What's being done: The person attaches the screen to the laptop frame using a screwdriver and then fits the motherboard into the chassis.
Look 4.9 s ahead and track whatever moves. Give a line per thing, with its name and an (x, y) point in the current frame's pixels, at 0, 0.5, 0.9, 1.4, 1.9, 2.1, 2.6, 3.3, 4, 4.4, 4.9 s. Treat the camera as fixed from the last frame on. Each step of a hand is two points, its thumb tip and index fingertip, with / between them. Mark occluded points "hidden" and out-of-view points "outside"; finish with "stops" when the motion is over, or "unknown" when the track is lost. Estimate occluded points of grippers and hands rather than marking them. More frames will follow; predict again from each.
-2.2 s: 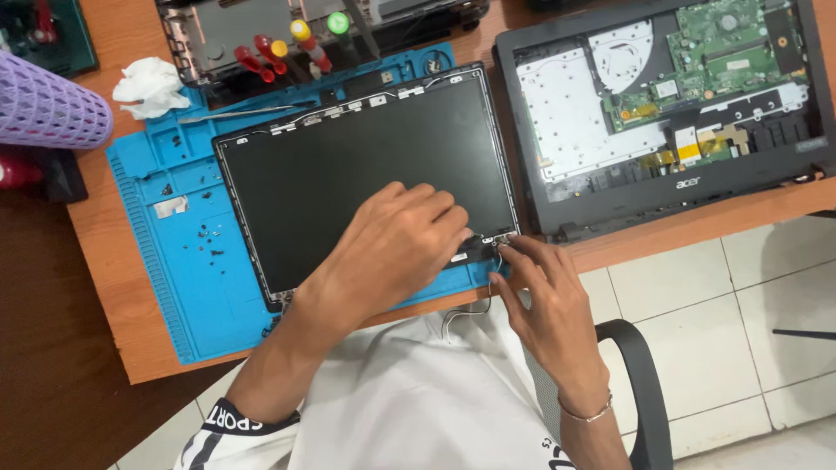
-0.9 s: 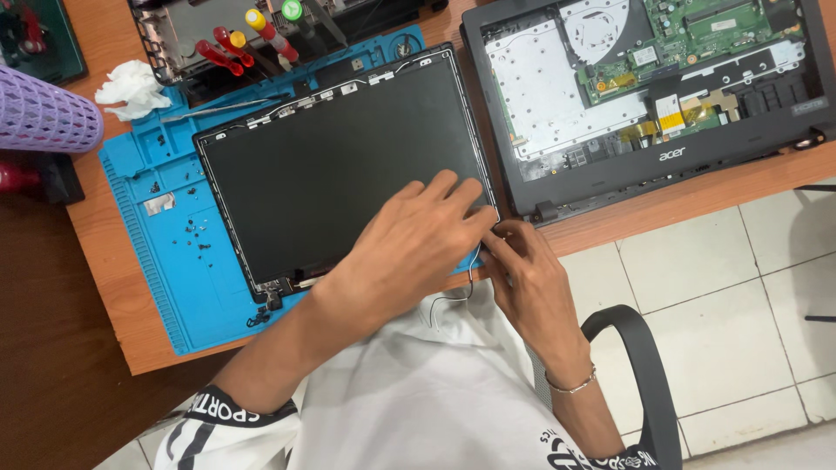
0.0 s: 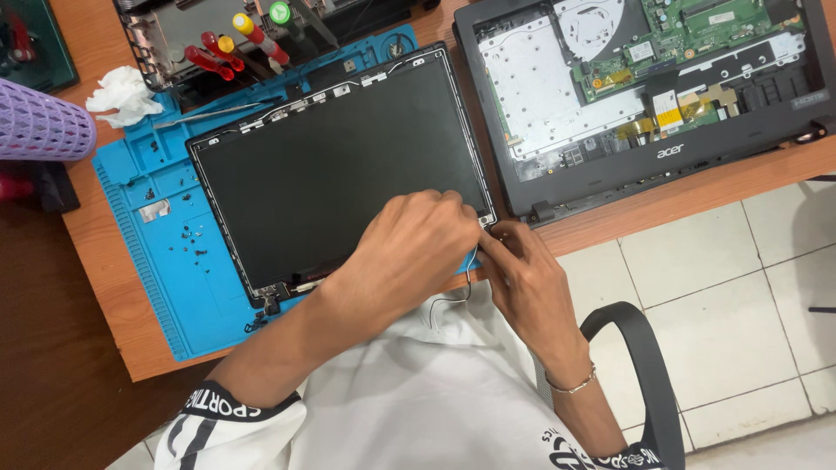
lime green screwdriver: hidden hidden hidden hidden hidden hidden hidden (445, 225) (151, 312) (136, 296) (137, 259)
left hand: (451, 266)/(442, 234) (454, 263)/(462, 230) (446, 247)/(449, 233) (447, 245)/(445, 234) (455, 248)/(448, 236) (460, 244)/(465, 234) (452, 239)/(448, 232) (425, 244)/(423, 227) (140, 320)/(145, 315) (127, 310)/(134, 302) (130, 269)/(130, 261)
right hand: (484, 260)/(477, 230) (484, 264)/(482, 243) (489, 264)/(486, 245) (486, 264)/(485, 244) (487, 266)/(486, 246) (489, 264)/(487, 245) (489, 263)/(486, 244) (490, 263)/(477, 226) (370, 246)/(384, 245) (213, 248)/(209, 231) (190, 229)/(175, 205)

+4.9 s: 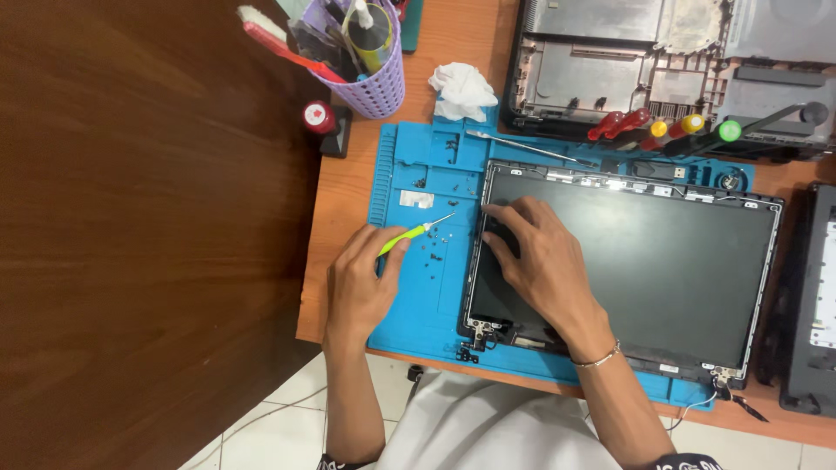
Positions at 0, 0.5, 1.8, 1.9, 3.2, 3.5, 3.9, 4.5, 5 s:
lime green screwdriver: (413, 234) (439, 255) (518, 274) (540, 271) hidden hidden hidden hidden hidden
left hand: (405, 241)/(401, 230) (425, 261)/(422, 251) (505, 280)/(503, 269) (526, 275)/(524, 265) (771, 200)/(776, 190) (769, 196)/(783, 190) (770, 212)/(803, 194) (775, 212)/(779, 198) (783, 207)/(797, 192)
right hand: (487, 237)/(488, 210) (493, 248)/(492, 229) (562, 275)/(568, 246) (589, 277)/(600, 248) (678, 292)/(752, 237) stops

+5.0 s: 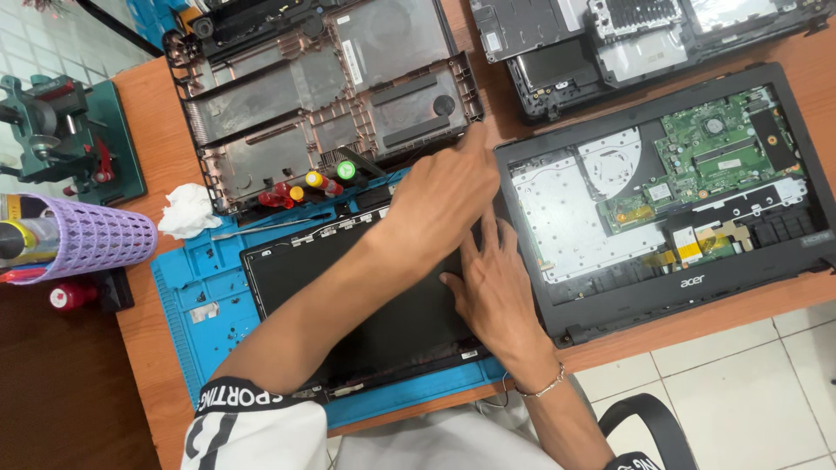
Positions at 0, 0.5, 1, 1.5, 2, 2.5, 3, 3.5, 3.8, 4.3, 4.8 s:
left hand: (462, 184)/(463, 168) (460, 182)/(454, 172) (446, 189)/(442, 184) (456, 184)/(453, 178) (459, 183)/(457, 171) (379, 234)/(372, 218) (379, 206)/(384, 198) (416, 170)/(417, 165) (415, 168)/(416, 163) (431, 177)/(428, 170) (283, 241)/(280, 218)
right hand: (446, 281)/(460, 216) (448, 281)/(461, 212) (449, 280)/(462, 211) (447, 281)/(460, 210) (446, 281)/(462, 210) (440, 275)/(458, 222) (432, 269)/(452, 214) (419, 243)/(446, 189) (421, 241)/(445, 188) (419, 243)/(444, 188) (431, 261)/(457, 203)

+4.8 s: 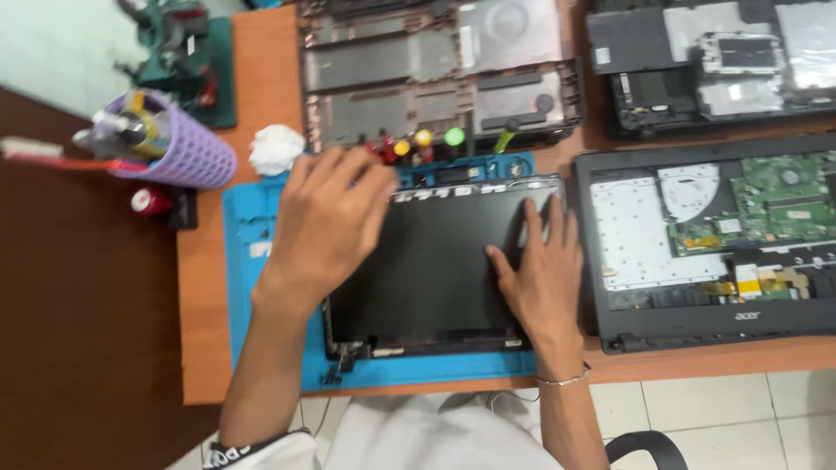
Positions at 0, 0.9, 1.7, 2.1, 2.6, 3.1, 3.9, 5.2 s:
left hand: (387, 191)/(391, 169) (309, 323)/(301, 298) (304, 323)/(300, 307) (285, 321)/(281, 305) (312, 327)/(290, 304) (311, 316)/(303, 302) (300, 309)/(302, 302) (282, 326)/(282, 314)
right hand: (491, 251)/(532, 200) (483, 288)/(532, 235) (484, 297)/(514, 245) (484, 296)/(518, 245) (484, 296)/(516, 245) (490, 300)/(523, 249) stops

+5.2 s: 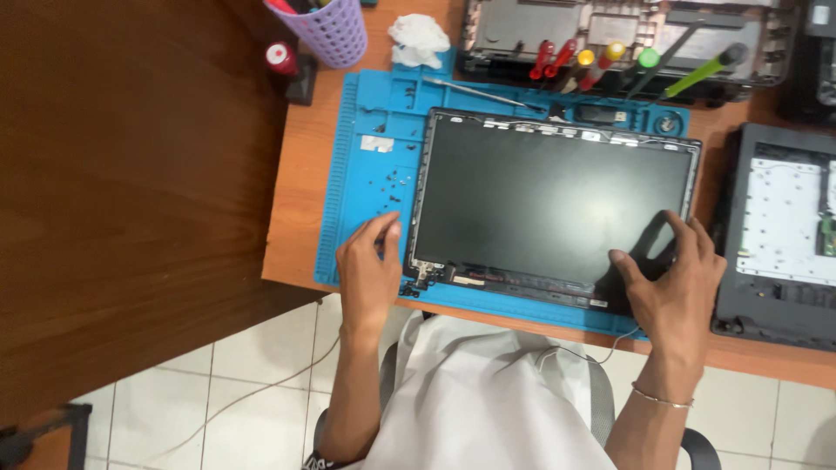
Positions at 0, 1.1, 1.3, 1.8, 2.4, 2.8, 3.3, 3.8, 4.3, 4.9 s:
black Acer screen bezel: (786, 238) (786, 238) (786, 238) (744, 240) (779, 246) (737, 245) (559, 203) (541, 165) (541, 152) (522, 173)
left hand: (396, 224)/(396, 213) (672, 235)/(664, 232) (710, 244)/(699, 235) (707, 247)/(693, 238) (715, 250)/(694, 240) (619, 232)/(608, 223) (421, 212)/(419, 199) (404, 185)/(404, 164) (410, 182)/(410, 160) (418, 194)/(419, 171)
right hand: (610, 260)/(669, 217) outside outside outside outside outside (715, 296)/(732, 274) (661, 259)/(685, 224) (666, 256)/(695, 221) (669, 271)/(692, 237)

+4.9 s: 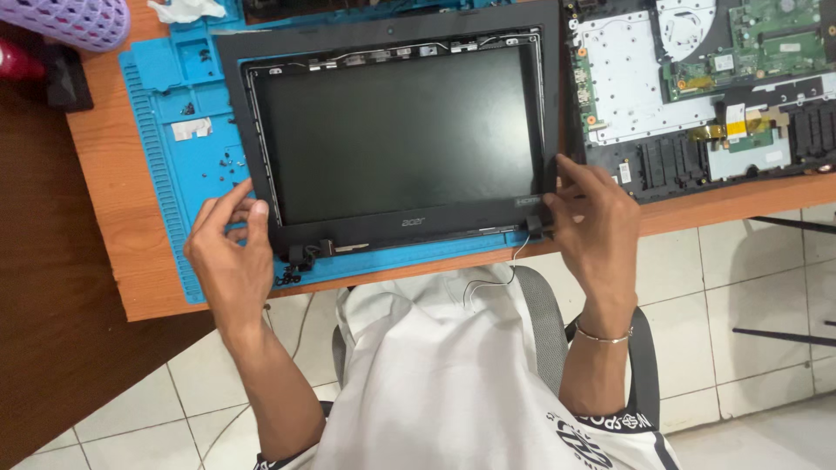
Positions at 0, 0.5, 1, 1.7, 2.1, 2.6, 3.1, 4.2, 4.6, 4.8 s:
laptop screen panel in its lid: (398, 141) (398, 141) (404, 156) (405, 138) (439, 146) (435, 157) (423, 161) (423, 139) (428, 142) (432, 139)
black Acer screen bezel: (395, 131) (403, 144) (410, 155) (414, 134) (445, 141) (437, 150) (417, 155) (409, 137) (413, 140) (417, 137)
left hand: (262, 206)/(252, 180) (267, 210)/(258, 187) (276, 212)/(261, 196) (245, 209)/(247, 198) (254, 208)/(260, 194) (352, 100)/(358, 48) (450, 67)/(418, 80) (665, 40)/(602, 48) (707, 53)/(645, 44) (704, 58)/(653, 28)
right hand: (550, 197)/(560, 156) (550, 205)/(555, 169) (548, 180)/(558, 152) (558, 151)/(572, 126) (631, 111)/(609, 124) (640, 127)/(619, 113) (623, 127)/(600, 111) (616, 122)/(587, 116) (626, 112)/(592, 117) (628, 97)/(599, 107)

